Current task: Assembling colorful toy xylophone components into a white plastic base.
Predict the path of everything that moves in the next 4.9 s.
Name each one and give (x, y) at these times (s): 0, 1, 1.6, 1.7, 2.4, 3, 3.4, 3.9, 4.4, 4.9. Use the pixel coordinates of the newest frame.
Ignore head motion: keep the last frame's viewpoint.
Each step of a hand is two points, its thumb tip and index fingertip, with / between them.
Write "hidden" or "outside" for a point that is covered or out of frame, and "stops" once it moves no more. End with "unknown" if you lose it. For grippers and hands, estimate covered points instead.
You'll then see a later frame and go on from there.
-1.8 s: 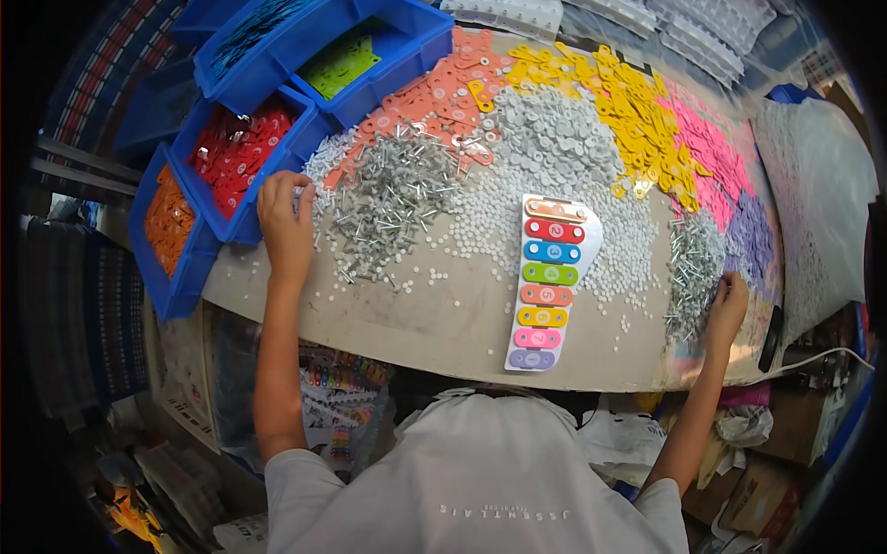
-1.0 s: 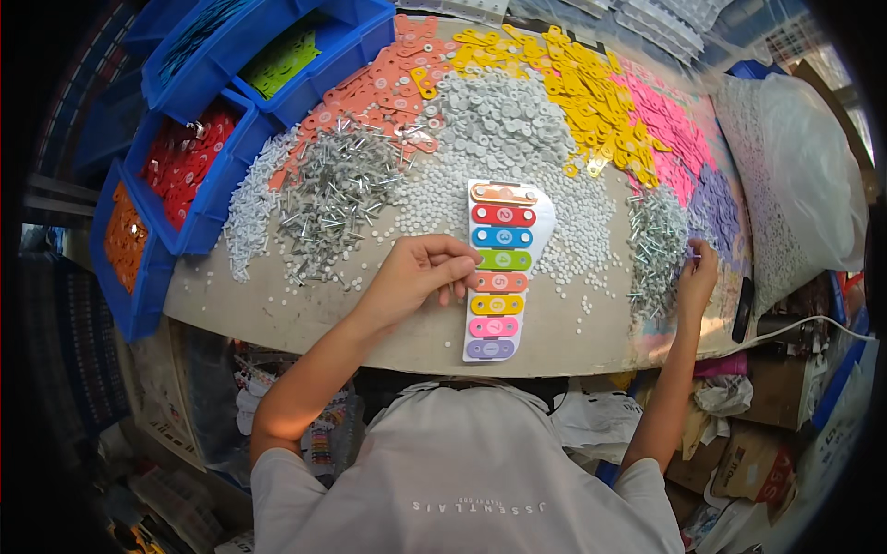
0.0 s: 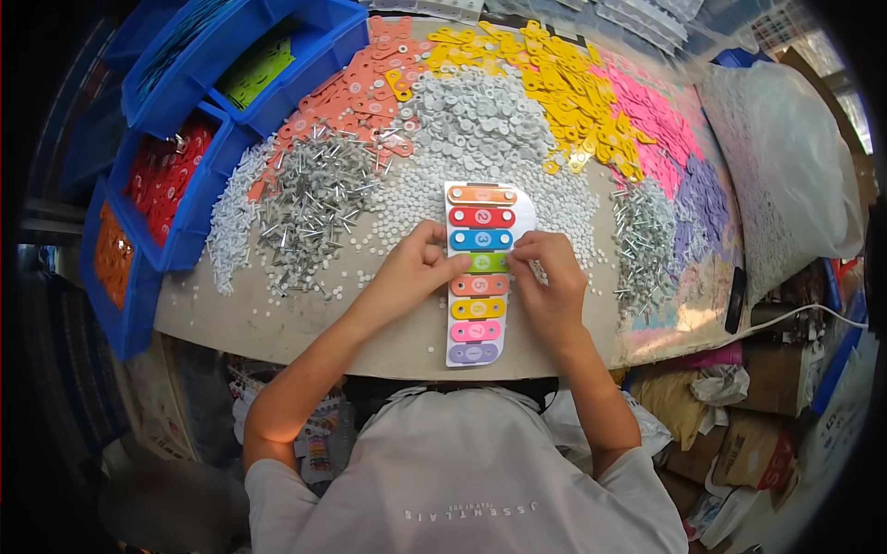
left hand: (464, 261)/(451, 240) (470, 258)/(459, 246) (456, 258)/(447, 244) (368, 207)/(366, 201) (242, 202)/(239, 201) (399, 282)/(400, 273) (444, 292)/(448, 282) (463, 281)/(442, 251) (474, 283)/(463, 248) (381, 245)/(377, 226)
right hand: (514, 259)/(521, 256) (501, 260)/(516, 269) (513, 254)/(520, 266) (539, 251)/(538, 264) (681, 256)/(684, 253) (682, 262)/(677, 258) (512, 286)/(509, 287) (497, 281)/(505, 289) (487, 282)/(498, 306) (519, 277)/(514, 295)

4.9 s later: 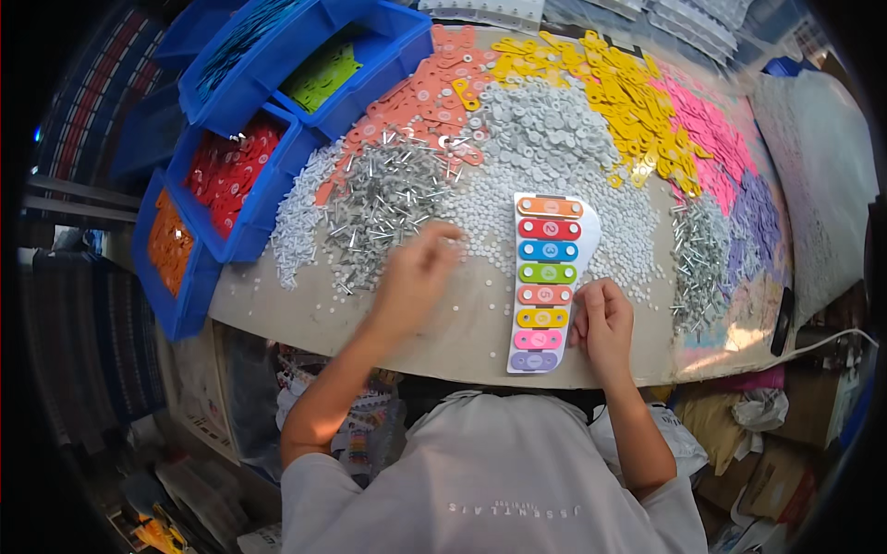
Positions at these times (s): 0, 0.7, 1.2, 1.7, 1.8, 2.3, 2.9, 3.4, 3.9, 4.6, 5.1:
left hand: (453, 249)/(449, 231) (303, 210)/(302, 206) (462, 305)/(464, 292) (508, 321)/(513, 318) (512, 320)/(516, 317) (517, 318)/(506, 289) (519, 314)/(508, 286) (524, 318)/(512, 300) (537, 316)/(523, 299) (323, 215)/(321, 208) (340, 233)/(338, 226)
right hand: (583, 289)/(577, 307) (708, 290)/(712, 286) (729, 293)/(731, 295) (727, 290)/(730, 293) (730, 290)/(733, 292) (734, 289)/(739, 289) (563, 329)/(566, 320) (564, 323)/(578, 311) (557, 312)/(562, 315) (593, 306)/(588, 302) (708, 302)/(712, 296)

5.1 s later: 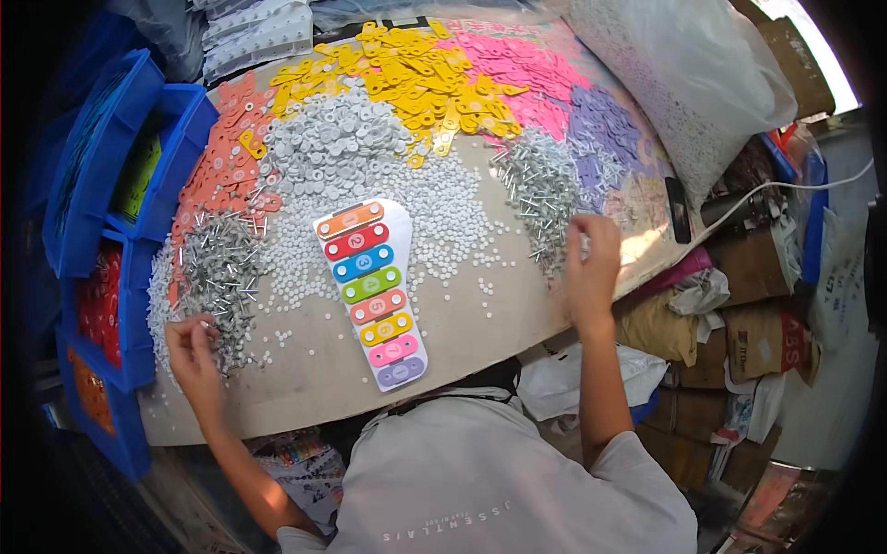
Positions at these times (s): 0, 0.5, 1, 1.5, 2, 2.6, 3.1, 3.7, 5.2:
left hand: (198, 329)/(194, 324) (326, 374)/(316, 368) (374, 367)/(378, 361) (379, 363)/(382, 359) (384, 356)/(360, 329) (379, 352)/(367, 326) (352, 341)/(358, 332) (188, 357)/(184, 355) (414, 369)/(372, 332)
right hand: (570, 231)/(572, 224) (607, 205)/(608, 199) (537, 251)/(541, 247) (418, 345)/(424, 338) (407, 344)/(426, 335) (421, 332)/(425, 333) (596, 202)/(597, 200) (465, 310)/(469, 314) (438, 357)/(444, 340)

